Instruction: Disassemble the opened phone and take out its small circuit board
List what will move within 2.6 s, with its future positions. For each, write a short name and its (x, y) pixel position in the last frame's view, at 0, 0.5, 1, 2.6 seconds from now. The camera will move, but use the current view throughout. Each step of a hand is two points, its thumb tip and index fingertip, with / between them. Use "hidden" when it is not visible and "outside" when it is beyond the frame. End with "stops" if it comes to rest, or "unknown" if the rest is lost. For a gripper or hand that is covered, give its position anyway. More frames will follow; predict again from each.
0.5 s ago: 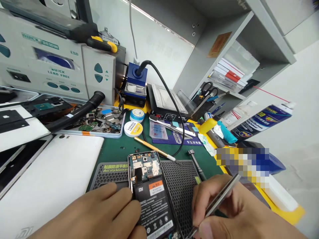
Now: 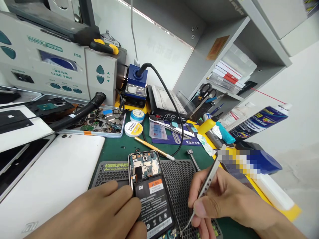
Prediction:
right hand: (196, 213)/(192, 206) (198, 202)/(194, 198) (203, 222)/(195, 214) (193, 214)/(190, 211)

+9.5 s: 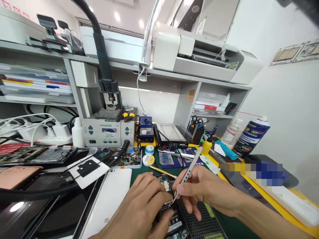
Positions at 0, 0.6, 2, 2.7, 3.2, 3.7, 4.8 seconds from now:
silver perforated tweezers: (187, 174) (180, 169) (189, 166) (188, 167) (190, 165) stops
left hand: (167, 205)/(173, 203) (161, 196)/(164, 197) (141, 173)/(138, 174) (137, 166)/(140, 171) (129, 176)/(142, 176) (126, 176)/(140, 178) (127, 175)/(138, 179)
right hand: (177, 189)/(173, 193) (168, 182)/(168, 185) (172, 173)/(171, 176) stops

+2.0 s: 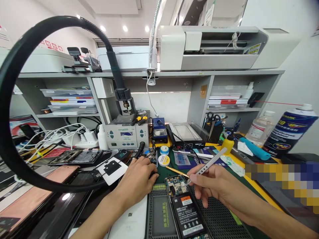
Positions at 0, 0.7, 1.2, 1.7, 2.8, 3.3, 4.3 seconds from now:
silver perforated tweezers: (205, 167) (205, 168) (207, 167) (207, 167) (208, 167) (213, 162) (208, 164)
left hand: (157, 173)/(155, 174) (153, 167)/(156, 171) (147, 175)/(158, 176) (144, 176)/(157, 178) (144, 175)/(155, 179) (164, 201)/(168, 177) (168, 222)/(169, 178)
right hand: (187, 174)/(188, 178) (187, 176)/(188, 180) (188, 175)/(188, 180) (189, 174)/(188, 178) (189, 175)/(188, 179) (191, 167)/(191, 171) (194, 168)/(193, 171)

